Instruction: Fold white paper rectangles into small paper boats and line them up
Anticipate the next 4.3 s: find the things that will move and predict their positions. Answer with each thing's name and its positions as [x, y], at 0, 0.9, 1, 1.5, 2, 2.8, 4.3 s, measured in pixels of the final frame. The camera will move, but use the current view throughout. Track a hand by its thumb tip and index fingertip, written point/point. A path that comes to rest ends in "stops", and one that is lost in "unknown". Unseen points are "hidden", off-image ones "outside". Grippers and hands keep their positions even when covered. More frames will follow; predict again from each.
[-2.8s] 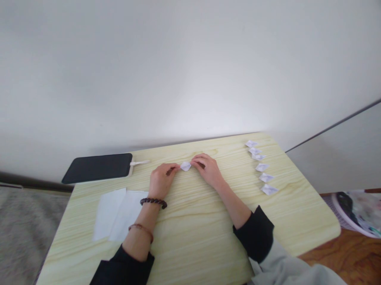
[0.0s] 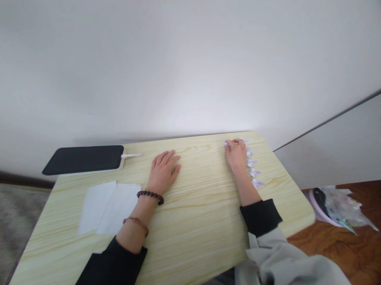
white paper rectangle: [117, 207] [117, 207] [117, 207] [117, 207] [124, 209] [116, 215] [178, 171]
left hand: [179, 166]/[180, 158] [179, 166]/[176, 154] [179, 167]/[175, 154] [158, 187]/[154, 170] [138, 192]/[138, 182] [138, 181]/[142, 181] [173, 167]/[173, 172]
right hand: [228, 145]/[226, 142] [191, 161]/[195, 150] [189, 162]/[194, 149] stops

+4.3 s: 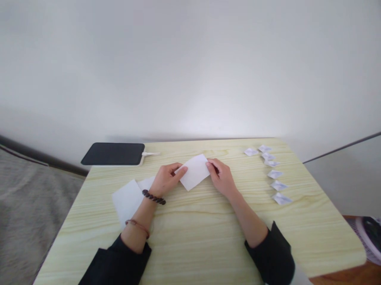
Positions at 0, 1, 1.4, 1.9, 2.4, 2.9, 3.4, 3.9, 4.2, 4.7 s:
white paper rectangle: [193, 172] [198, 173] [198, 179] [196, 176] stops
left hand: [188, 168]/[187, 173] [185, 161]/[186, 162] [194, 170]/[191, 166] stops
right hand: [207, 165]/[201, 165] [209, 168]/[200, 164] [211, 171]/[197, 164] [203, 169]/[199, 167] stops

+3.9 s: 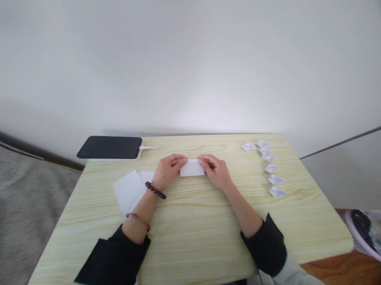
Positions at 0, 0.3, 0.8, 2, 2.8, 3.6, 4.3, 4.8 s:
left hand: [189, 159]/[187, 160] [189, 159]/[187, 160] [189, 159]/[188, 161] [191, 162]/[190, 166] [193, 165]/[192, 167] [192, 164]/[193, 161] stops
right hand: [201, 161]/[197, 160] [201, 161]/[196, 160] [201, 161]/[196, 160] [199, 166]/[199, 168] [198, 165]/[196, 168] [199, 163]/[198, 167] [200, 162]/[196, 161] [199, 166]/[193, 164]

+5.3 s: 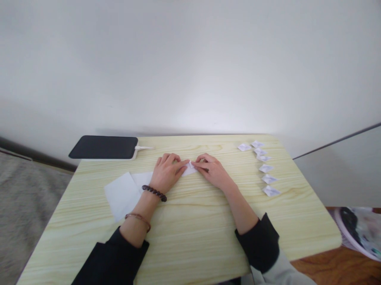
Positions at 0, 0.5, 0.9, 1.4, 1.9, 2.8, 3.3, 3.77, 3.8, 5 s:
white paper rectangle: [190, 169] [190, 169] [191, 168] [189, 166] [187, 171] [187, 168] [189, 172] [191, 172] [192, 171] [192, 157]
right hand: [196, 168]/[189, 166] [196, 167]/[189, 164] [200, 170]/[194, 167] [196, 164]/[194, 160] [191, 164]/[190, 165] [199, 165]/[196, 164] [193, 166]/[192, 168] [195, 164]/[194, 167] [196, 164]/[194, 167] [196, 163]/[194, 164]

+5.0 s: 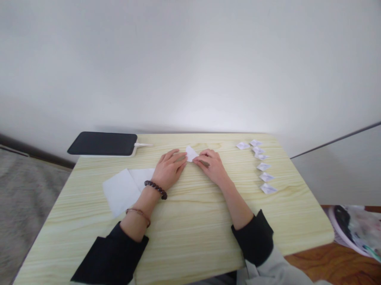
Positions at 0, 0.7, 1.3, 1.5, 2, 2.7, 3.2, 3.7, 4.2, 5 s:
right hand: [195, 161]/[193, 161] [197, 156]/[199, 158] [196, 155]/[200, 158] [197, 156]/[200, 157] [201, 158]/[202, 154] [198, 158]/[201, 154] [199, 159]/[201, 153] [198, 158]/[201, 151] [193, 159]/[199, 150] [192, 161]/[193, 154]

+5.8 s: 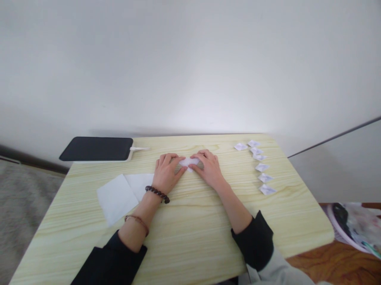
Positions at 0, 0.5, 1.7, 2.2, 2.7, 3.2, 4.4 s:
left hand: [185, 167]/[184, 158] [186, 167]/[186, 161] [185, 168]/[188, 165] [185, 168]/[188, 166] [185, 168]/[188, 165] [185, 168]/[190, 164] [185, 167]/[185, 161]
right hand: [189, 166]/[190, 158] [189, 166]/[189, 161] [194, 161]/[198, 155] [206, 161]/[201, 153] [202, 160]/[200, 153] [194, 160]/[198, 156] [192, 168]/[194, 161]

